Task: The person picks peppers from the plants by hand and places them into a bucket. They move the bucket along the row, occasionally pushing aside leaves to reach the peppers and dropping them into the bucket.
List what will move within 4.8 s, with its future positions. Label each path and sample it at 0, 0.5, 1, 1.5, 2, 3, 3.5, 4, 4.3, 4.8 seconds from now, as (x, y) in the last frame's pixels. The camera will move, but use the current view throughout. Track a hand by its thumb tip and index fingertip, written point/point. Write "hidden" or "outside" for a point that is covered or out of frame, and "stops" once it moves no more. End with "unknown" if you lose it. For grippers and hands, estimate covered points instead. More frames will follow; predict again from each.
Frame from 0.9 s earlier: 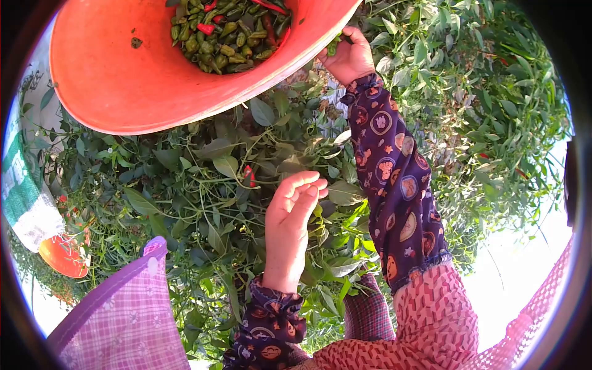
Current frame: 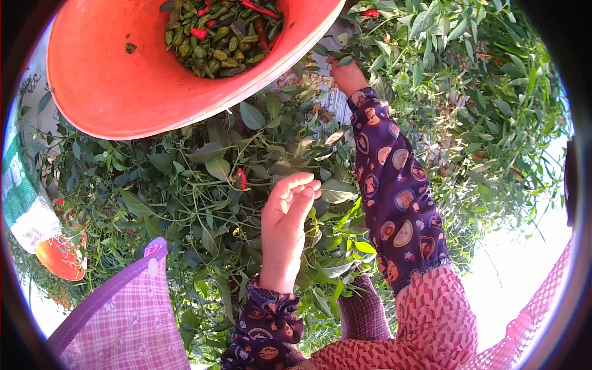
handful of green peppers: hidden hidden hidden hidden (356, 80) (388, 72) (382, 54) (382, 57) (393, 94) (387, 75)
right hand: (332, 74)/(331, 65) (339, 71)/(340, 68) (343, 79)/(342, 77) (313, 114)/(318, 112) (354, 61)/(362, 54) (391, 51)/(387, 52) (389, 42)/(385, 41) (397, 38)/(385, 42) (397, 71)/(386, 75) (360, 144)/(351, 145)

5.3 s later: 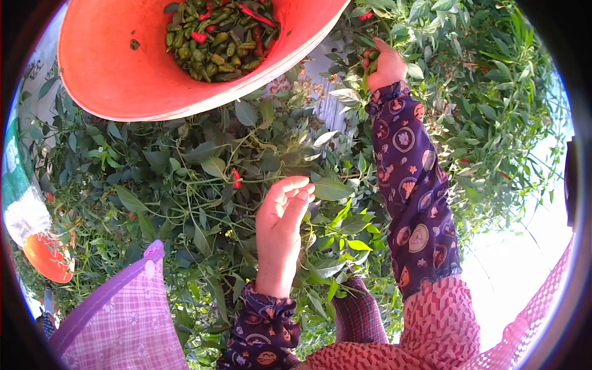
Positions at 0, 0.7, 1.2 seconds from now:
handful of green peppers: (372, 63) (376, 49) (377, 99)
left hand: (304, 192)/(306, 180) (296, 188)/(301, 177) (277, 193)/(282, 182)
right hand: (372, 40)/(369, 41) (379, 35)/(374, 36) (385, 73)/(373, 77)

